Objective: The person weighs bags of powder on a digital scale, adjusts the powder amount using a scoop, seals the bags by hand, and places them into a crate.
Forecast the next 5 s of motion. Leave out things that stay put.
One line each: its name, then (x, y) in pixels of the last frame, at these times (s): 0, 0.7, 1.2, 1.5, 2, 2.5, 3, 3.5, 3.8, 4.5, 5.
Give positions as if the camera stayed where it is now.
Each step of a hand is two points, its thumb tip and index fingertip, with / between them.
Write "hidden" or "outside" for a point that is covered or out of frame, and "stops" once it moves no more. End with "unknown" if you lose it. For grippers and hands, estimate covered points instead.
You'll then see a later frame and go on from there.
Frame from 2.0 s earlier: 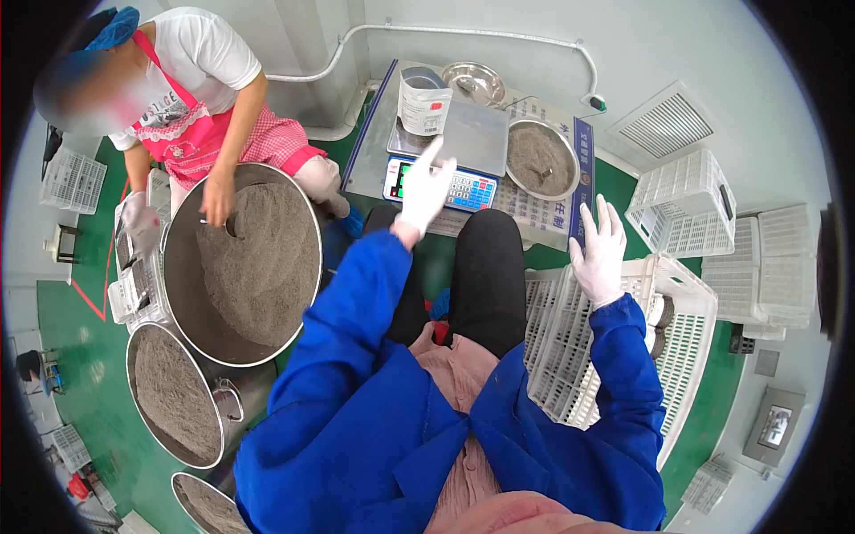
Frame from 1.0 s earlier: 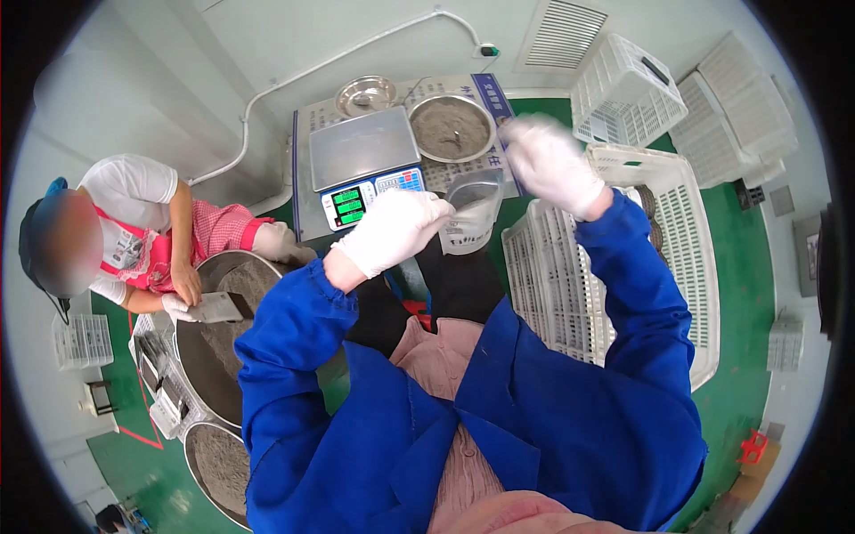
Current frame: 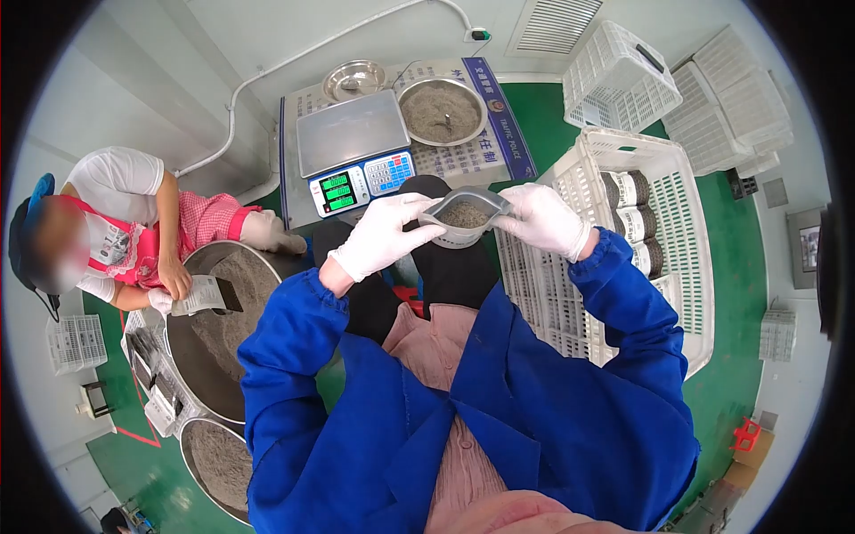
white-labelled powder pouch: (465, 218) (469, 242) (479, 238) (523, 226) (686, 218) (648, 252) (650, 261) hidden hidden hidden hidden
left hand: (436, 230)/(440, 209) (446, 245)/(459, 226) (463, 236)/(474, 225) (445, 209)/(457, 199) (585, 390)/(574, 429) (613, 407)/(627, 421) (586, 409)/(618, 406) (492, 458)/(580, 435) (356, 361)/(486, 315) (378, 231)/(377, 238) (378, 230)/(382, 242)
right hand: (498, 223)/(497, 211) (499, 238)/(491, 227) (497, 237)/(501, 228) (578, 220)/(582, 208) (714, 235)/(717, 230) (645, 262)/(660, 257) (628, 256)/(645, 251) (631, 188)/(637, 176) (491, 148)/(490, 123) (385, 257)/(382, 254) unknown

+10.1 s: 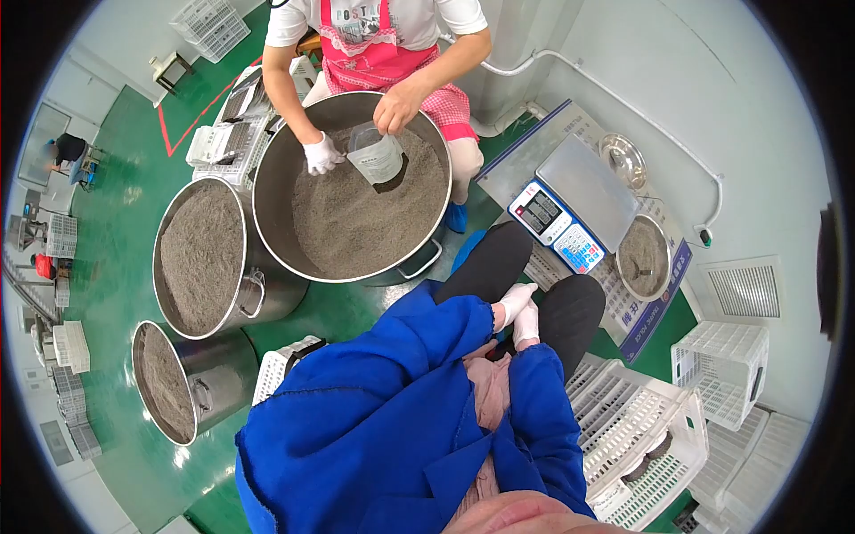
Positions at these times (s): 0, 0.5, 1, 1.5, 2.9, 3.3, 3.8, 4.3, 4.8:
metal scoop: (639, 268) (639, 268) (639, 268) (639, 268) (669, 240) (639, 140) (606, 141) (623, 149) (663, 206)
right hand: (518, 292)/(514, 287) (520, 291)/(515, 286) (523, 290)/(518, 284) (638, 285)/(649, 284) (701, 250)/(694, 247) (681, 135)/(671, 136) (630, 128)/(620, 137) (665, 144)/(650, 145) (699, 224)/(687, 218)

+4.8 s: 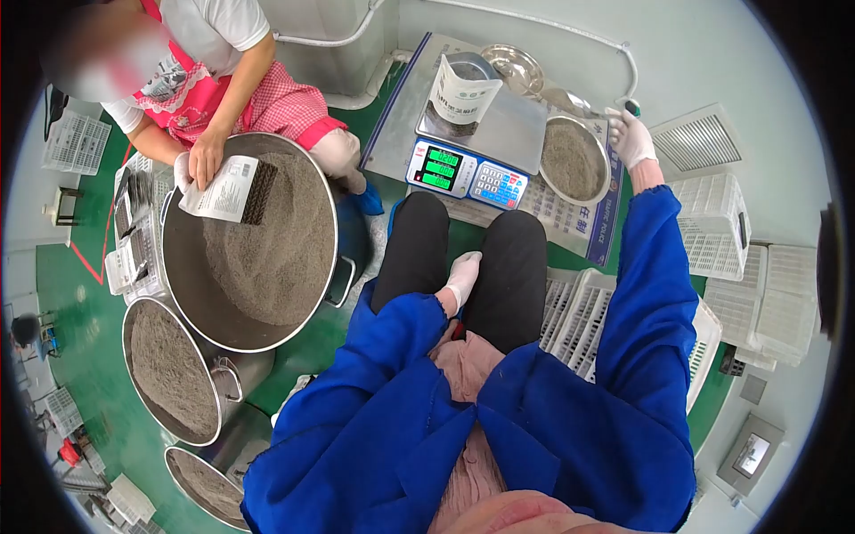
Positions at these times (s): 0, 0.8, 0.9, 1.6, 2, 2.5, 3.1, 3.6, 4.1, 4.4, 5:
white-labelled powder pouch: (462, 93) (462, 93) (462, 93) (594, 236) (604, 319) (587, 329) (574, 355) (588, 356) (649, 379) (713, 375) (657, 366)
metal scoop: (572, 104) (572, 169) stops
left hand: (478, 252)/(482, 253) (519, 155)/(491, 121) (524, 107)/(488, 75) (574, 247)/(583, 240) (581, 325)/(595, 322) (572, 329)/(594, 313) (559, 350)/(579, 346) (562, 345)/(573, 340) (602, 295)/(603, 291) (534, 260)/(532, 258) (473, 266)/(477, 270)
right hand: (621, 111)/(604, 110) (585, 178)/(588, 173) (591, 179)/(596, 167) (640, 376)/(611, 355) (662, 317)/(674, 293) (608, 344)/(610, 339) (591, 371)/(599, 357) (616, 364)/(622, 366) (679, 383)/(682, 381) (732, 394)/(726, 395) (664, 358)/(677, 367)

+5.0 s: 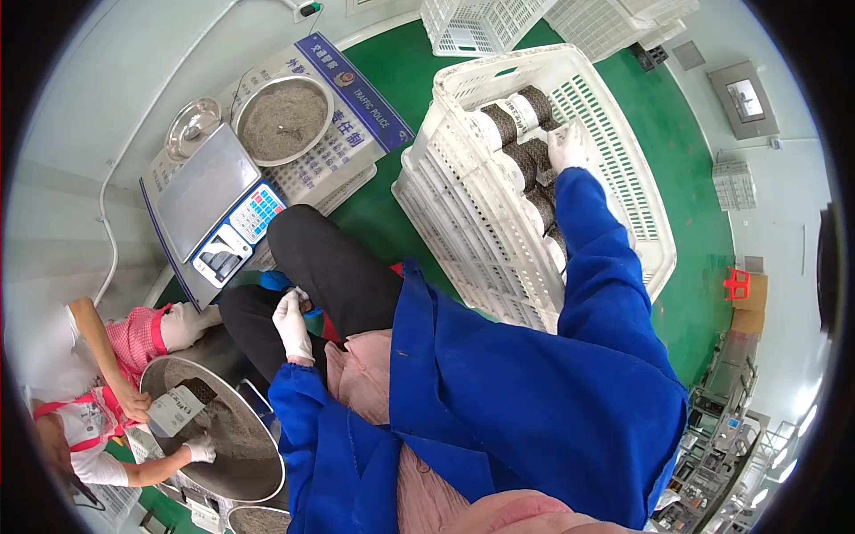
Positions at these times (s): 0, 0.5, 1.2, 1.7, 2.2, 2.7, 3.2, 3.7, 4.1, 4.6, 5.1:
left hand: (292, 292)/(301, 289) (306, 286)/(314, 283) (305, 289)/(314, 286) (306, 284)/(317, 289) (311, 287)/(321, 290) (267, 303)/(275, 297) (285, 290)/(292, 287) (288, 291)/(293, 288) (289, 289)/(296, 286) (292, 286)/(299, 283) (277, 284)/(280, 283)
right hand: (550, 133)/(575, 123) (534, 137)/(563, 131) (545, 158)/(568, 149) (548, 157)/(571, 152) (314, 182)/(295, 133) (280, 310)/(277, 302) (305, 305)/(305, 303) (296, 310)/(300, 307) (295, 314)/(300, 312) (300, 313)/(302, 312) (279, 294)/(269, 277)

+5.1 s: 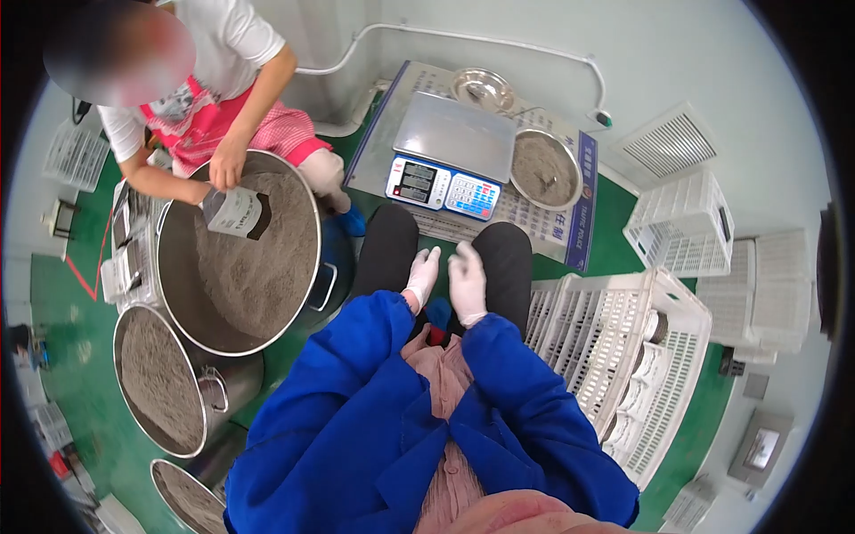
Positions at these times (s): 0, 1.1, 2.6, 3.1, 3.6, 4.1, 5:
white-labelled powder pouch: (239, 214) (239, 214) (239, 214) (239, 214) (239, 214) (239, 214) (490, 126)
metal scoop: (548, 179) (537, 159) (546, 179) (569, 172) (473, 70) (531, 89) hidden
left hand: (437, 249)/(430, 249) (460, 257)/(460, 260) (456, 258)/(459, 259) (458, 259)/(461, 260) (455, 259)/(459, 262) (453, 253)/(455, 254) (499, 144)/(493, 141)
right hand: (457, 261)/(463, 244) (562, 158)/(557, 159) (567, 170)/(562, 173) (605, 176)/(591, 173) (525, 42)/(510, 51) (585, 88)/(569, 90) (566, 210)/(561, 192)

